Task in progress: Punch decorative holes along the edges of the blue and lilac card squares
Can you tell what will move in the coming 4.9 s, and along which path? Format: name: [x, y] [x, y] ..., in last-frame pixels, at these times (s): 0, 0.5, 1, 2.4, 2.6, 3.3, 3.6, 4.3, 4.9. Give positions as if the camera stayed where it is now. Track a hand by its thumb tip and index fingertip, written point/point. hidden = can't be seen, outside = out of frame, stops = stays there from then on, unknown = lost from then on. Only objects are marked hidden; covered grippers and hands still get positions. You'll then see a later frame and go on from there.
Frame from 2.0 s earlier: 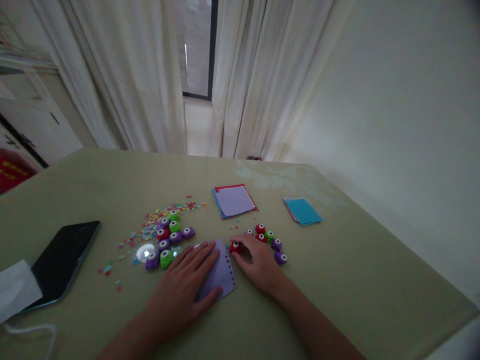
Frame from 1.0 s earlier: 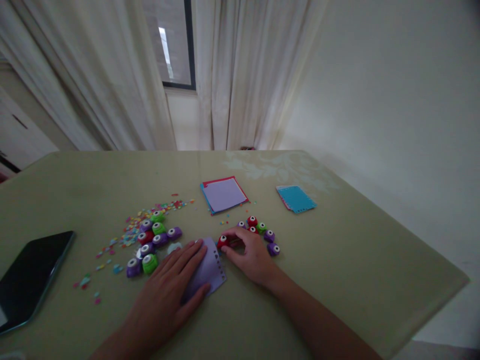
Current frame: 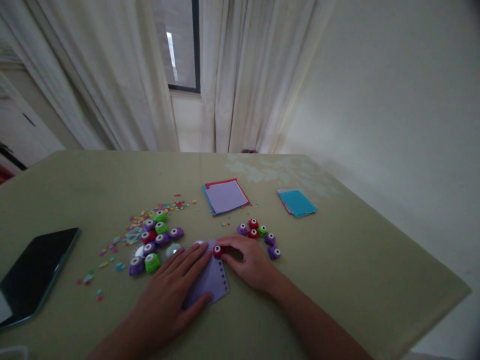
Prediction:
red craft punch: [217, 251] [218, 252] [219, 250] [225, 252] [224, 251] [242, 241] [252, 236] stops
purple craft punch: [177, 233] [177, 233] [177, 233] [177, 233] [177, 233] [177, 233] [181, 230] [225, 243] [221, 245]
left hand: [207, 289]/[214, 251] [207, 290]/[214, 251] [208, 289]/[214, 252] [210, 288]/[215, 251] [210, 288]/[215, 252] [209, 290]/[214, 254] [210, 288]/[214, 258] [205, 278]/[205, 248] [204, 281]/[205, 248]
right hand: [223, 255]/[213, 245] [224, 256]/[212, 247] [222, 255]/[215, 247] [216, 251]/[228, 246] [216, 252]/[228, 248] [214, 232]/[210, 228] [181, 233]/[172, 229] [228, 248]/[220, 236] [224, 253]/[219, 241]

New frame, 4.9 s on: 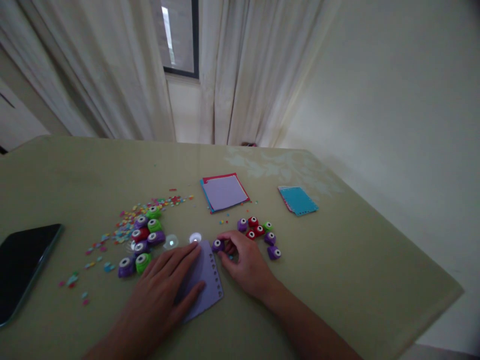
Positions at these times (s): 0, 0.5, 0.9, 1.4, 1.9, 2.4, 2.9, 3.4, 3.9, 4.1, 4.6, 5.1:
lilac card square with punched edge: [201, 280] [202, 280] [201, 281] [202, 282] [202, 283] [203, 282] [203, 284] [204, 283] [205, 282] [206, 282] [205, 282] [207, 306]
purple craft punch: [218, 245] [218, 245] [218, 245] [218, 244] [216, 246] [215, 251] [212, 250] [215, 247] [217, 245] [218, 246] [221, 244] [244, 229]
left hand: [199, 282]/[202, 248] [198, 281]/[201, 250] [198, 281]/[202, 252] [199, 281]/[203, 251] [199, 282]/[202, 251] [199, 281]/[203, 251] [200, 283]/[207, 252] [201, 281]/[208, 253] [202, 280]/[209, 253] [202, 281]/[209, 253] [201, 281]/[208, 255] [202, 300]/[209, 263]
right hand: [222, 253]/[216, 241] [221, 254]/[217, 241] [219, 253]/[217, 241] [219, 252]/[217, 240] [217, 253]/[216, 241] [217, 259]/[213, 248] [215, 257]/[211, 247] [214, 245]/[217, 241] [206, 252]/[224, 241] [205, 253]/[226, 240] [215, 247]/[231, 242] [125, 273]/[147, 253]

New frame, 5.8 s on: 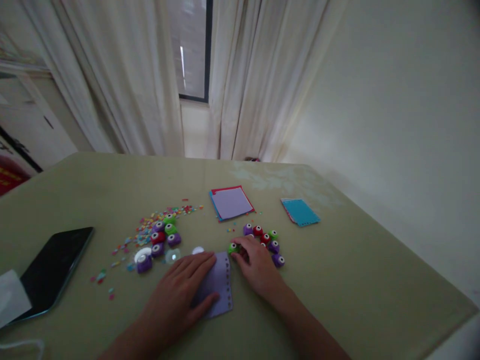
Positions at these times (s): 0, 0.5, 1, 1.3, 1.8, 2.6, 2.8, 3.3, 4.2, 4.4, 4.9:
green craft punch: [233, 249] [231, 253] [226, 258] [225, 257] [226, 257] [228, 257] [229, 256] [229, 256] [228, 254] [232, 250] [242, 245]
left hand: [213, 293]/[218, 259] [213, 294]/[217, 259] [213, 301]/[220, 262] [212, 301]/[220, 262] [212, 298]/[220, 263] [215, 296]/[221, 263] [216, 295]/[221, 263] [216, 295]/[221, 262] [217, 295]/[220, 262] [216, 295]/[219, 263] [198, 286]/[222, 269]
right hand: [236, 255]/[230, 244] [232, 260]/[229, 249] [227, 263]/[225, 251] [229, 262]/[225, 250] [230, 260]/[226, 251] [225, 249]/[227, 248] [224, 250]/[228, 250] [227, 250]/[229, 253] [224, 249]/[228, 253] [231, 243]/[233, 245] [246, 242]/[241, 238]

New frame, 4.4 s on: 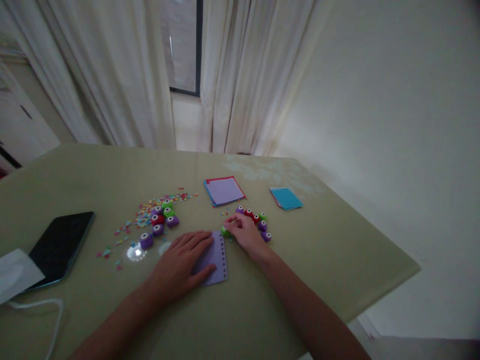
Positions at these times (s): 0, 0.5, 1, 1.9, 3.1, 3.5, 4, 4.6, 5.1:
lilac card square with punched edge: [210, 259] [209, 254] [201, 248] [201, 241] [198, 239] stops
green craft punch: [226, 232] [235, 227] [244, 222] stops
purple craft punch: [173, 221] [173, 221] [173, 221] [224, 228] [220, 232] [218, 236] [218, 243] stops
left hand: [212, 265]/[214, 240] [196, 260]/[217, 245] [204, 263]/[215, 250] [199, 246]/[198, 231] stops
right hand: [225, 224]/[226, 225] [237, 223]/[233, 220] [198, 227]/[193, 219] [227, 232]/[221, 227] [222, 238]/[220, 230] [220, 241]/[217, 235] [220, 248]/[216, 242] [219, 248]/[213, 240] [219, 245]/[213, 238]

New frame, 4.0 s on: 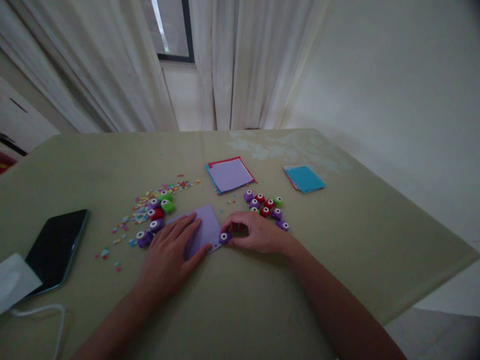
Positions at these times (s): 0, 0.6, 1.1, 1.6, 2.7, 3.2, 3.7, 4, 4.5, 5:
right hand: [227, 243]/[222, 236] [226, 243]/[219, 235] [226, 240]/[219, 232] [225, 238]/[217, 231] [219, 236]/[218, 228] [219, 234]/[218, 231] [220, 234]/[220, 230] [220, 233]/[222, 230] [220, 235]/[233, 225] [220, 233]/[231, 229]

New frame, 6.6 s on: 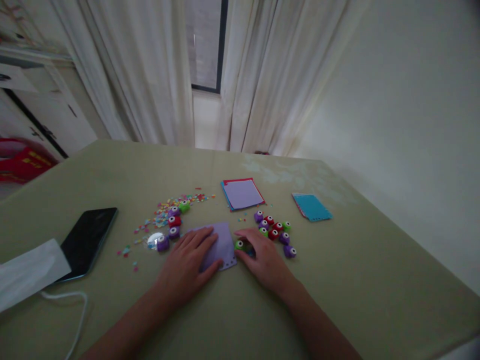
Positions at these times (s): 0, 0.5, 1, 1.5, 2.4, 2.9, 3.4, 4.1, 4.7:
right hand: [238, 250]/[232, 236] [235, 252]/[236, 240] [233, 252]/[236, 239] [238, 257]/[232, 245] [236, 253]/[233, 240] [230, 246]/[232, 242] [228, 249]/[234, 243] [226, 249]/[242, 243] [231, 249]/[248, 244]

